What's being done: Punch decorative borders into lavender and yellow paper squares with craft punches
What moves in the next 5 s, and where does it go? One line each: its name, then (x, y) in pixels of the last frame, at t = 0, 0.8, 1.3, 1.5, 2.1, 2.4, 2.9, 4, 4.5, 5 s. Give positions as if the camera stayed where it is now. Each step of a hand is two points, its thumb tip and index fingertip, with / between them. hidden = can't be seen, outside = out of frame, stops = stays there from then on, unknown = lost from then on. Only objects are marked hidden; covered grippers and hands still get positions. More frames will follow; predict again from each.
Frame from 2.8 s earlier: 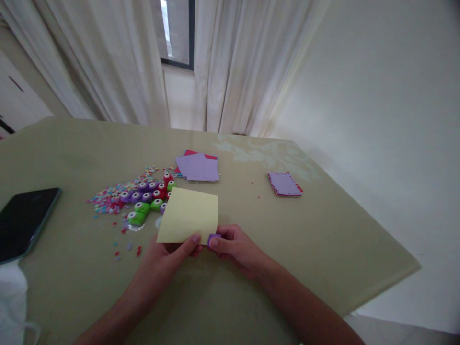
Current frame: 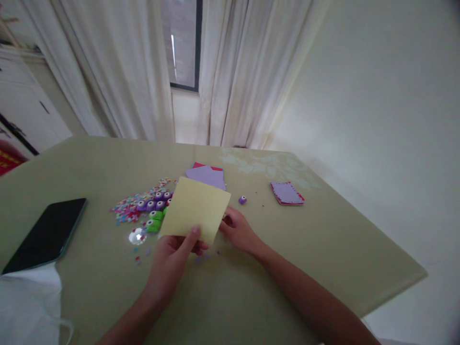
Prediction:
yellow paper square: (195, 211) (197, 211) (203, 214) (207, 216) (207, 215) (207, 215) (205, 216) (243, 251) (200, 213) (194, 211)
purple craft punch: hidden (221, 230) (221, 235) (221, 237) (219, 242) (218, 241) (221, 240) (247, 212) stops
purple craft punch: (179, 212) (179, 212) (179, 212) (179, 212) (179, 212) (179, 212) (179, 212) (183, 221) (230, 222) (232, 220)
left hand: (204, 227)/(205, 240) (205, 230)/(205, 238) (209, 234)/(209, 245) (211, 235)/(210, 242) (210, 235)/(209, 252) (211, 234)/(210, 249) (209, 232)/(207, 243) (234, 270)/(237, 268) (208, 228)/(208, 242) (206, 232)/(205, 244)

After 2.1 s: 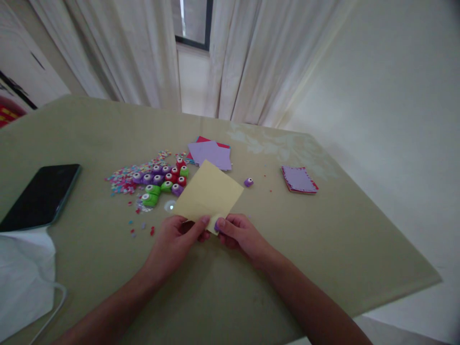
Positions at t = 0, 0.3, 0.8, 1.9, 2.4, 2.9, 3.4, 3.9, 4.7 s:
yellow paper square: (208, 196) (208, 196) (205, 196) (245, 241) (200, 193) (194, 190) (194, 190) (195, 192) (202, 203)
purple craft punch: (218, 226) (218, 226) (221, 226) (253, 196) stops
purple craft punch: (177, 190) (177, 190) (177, 190) (182, 199) (234, 208) (236, 206) (225, 212) (226, 213) (223, 221)
left hand: (210, 217)/(207, 234) (211, 217)/(208, 232) (209, 214)/(206, 226) (233, 260)/(236, 257) (208, 211)/(207, 223) (205, 214)/(204, 226) (207, 213)/(206, 223) (209, 216)/(207, 223) (212, 224)/(211, 229)
right hand: (216, 219)/(219, 235) (216, 220)/(219, 235) (215, 227)/(211, 229) (179, 205)/(176, 192) (236, 203)/(230, 196) (228, 205)/(224, 203) (221, 216)/(218, 203) (220, 221)/(221, 207) (218, 228)/(213, 216)

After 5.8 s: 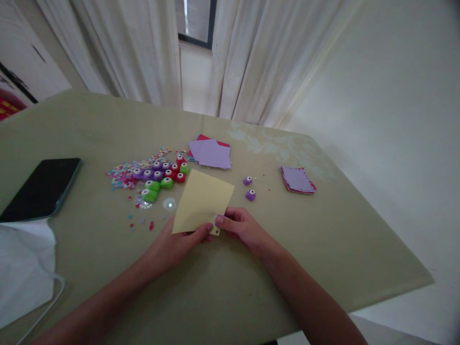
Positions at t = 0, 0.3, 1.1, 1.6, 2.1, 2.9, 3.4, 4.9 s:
yellow paper square: (203, 202) (204, 203) (197, 200) (228, 225) (211, 201) (195, 187) hidden (197, 203)
purple craft punch: (218, 221) (219, 220) (237, 207) hidden hidden (242, 198) stops
red craft punch: (180, 177) (180, 177) (180, 177) (180, 177) (195, 190) (220, 212) (223, 210) (214, 216)
left hand: (211, 224)/(211, 224) (211, 224)/(211, 225) (209, 219)/(209, 222) (219, 235)/(228, 237) (207, 218)/(205, 245) (206, 212)/(204, 222) unknown
right hand: (214, 219)/(210, 222) (215, 218)/(210, 222) (228, 210)/(231, 208) (206, 198)/(202, 193) (194, 215)/(194, 207) (211, 222)/(217, 208) (212, 219)/(221, 206) (212, 216)/(206, 215)

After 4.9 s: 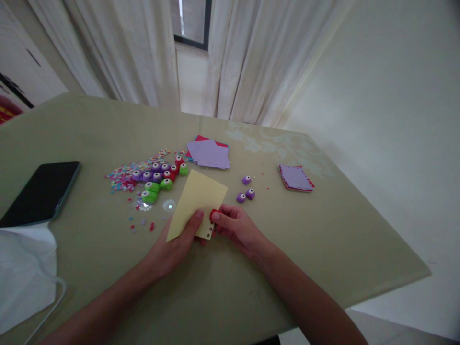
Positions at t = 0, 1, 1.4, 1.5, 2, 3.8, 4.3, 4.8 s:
yellow paper square: (197, 203) (199, 204) (199, 204) (200, 204) (200, 203) (204, 221) (185, 198) (192, 204)
red craft punch: (214, 216) (214, 219) (213, 218) (213, 219) (213, 218) hidden (233, 195) (233, 195)
green craft punch: (166, 184) (166, 184) (166, 184) (166, 184) (166, 184) hidden (223, 209) (225, 210)
left hand: (204, 209)/(207, 227) (204, 210)/(208, 234) (205, 210)/(208, 238) (205, 210)/(207, 236) (204, 208)/(207, 236) (210, 226)/(205, 254) (200, 212)/(193, 240) (206, 220)/(196, 242)
right hand: (212, 215)/(206, 215) (208, 218)/(205, 224) (208, 216)/(205, 226) (207, 216)/(205, 228) (205, 220)/(203, 227) (201, 216)/(197, 212) (219, 217)/(222, 205) (219, 214)/(222, 207)

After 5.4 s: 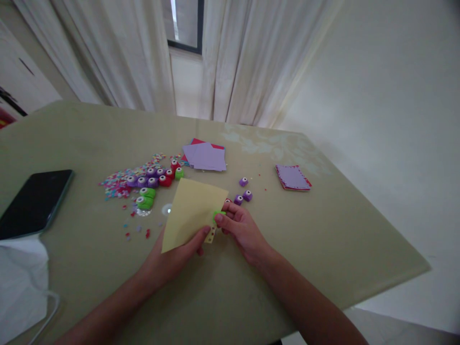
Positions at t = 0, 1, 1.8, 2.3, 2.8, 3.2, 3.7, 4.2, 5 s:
yellow paper square: (194, 212) (192, 211) (210, 231) (223, 245) (197, 219) (180, 203) (178, 203) (183, 204) (188, 206)
green craft punch: (179, 173) (179, 173) (179, 173) (179, 173) (199, 189) (221, 206) (218, 210) stops
right hand: (213, 216)/(213, 211) (214, 215)/(215, 212) (217, 220)/(212, 211) (195, 194)/(190, 179) (197, 209)/(188, 204) (214, 215)/(216, 201) (216, 216)/(210, 201) (216, 209)/(212, 205) (214, 211)/(213, 215)

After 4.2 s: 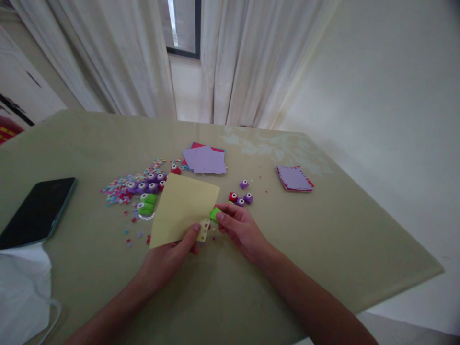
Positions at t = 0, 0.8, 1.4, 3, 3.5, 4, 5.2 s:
yellow paper square: (183, 209) (188, 211) (194, 214) (202, 220) (197, 244) (189, 210) (186, 213)
green craft punch: (216, 215) (215, 215) (219, 218) hidden (234, 209) hidden hidden
red craft punch: (163, 184) (163, 184) (163, 184) (163, 184) (176, 208) (221, 215) (224, 213)
left hand: (197, 224)/(192, 252) (201, 227)/(194, 254) (206, 232)/(202, 243) (202, 232)/(209, 249) (200, 242)/(208, 245) (199, 219)/(196, 240) (201, 225)/(199, 232)
right hand: (216, 213)/(212, 209) (214, 215)/(213, 219) (211, 220)/(210, 220) (219, 206)/(215, 202) (176, 210)/(171, 206) (220, 219)/(219, 211) (220, 216)/(220, 213)

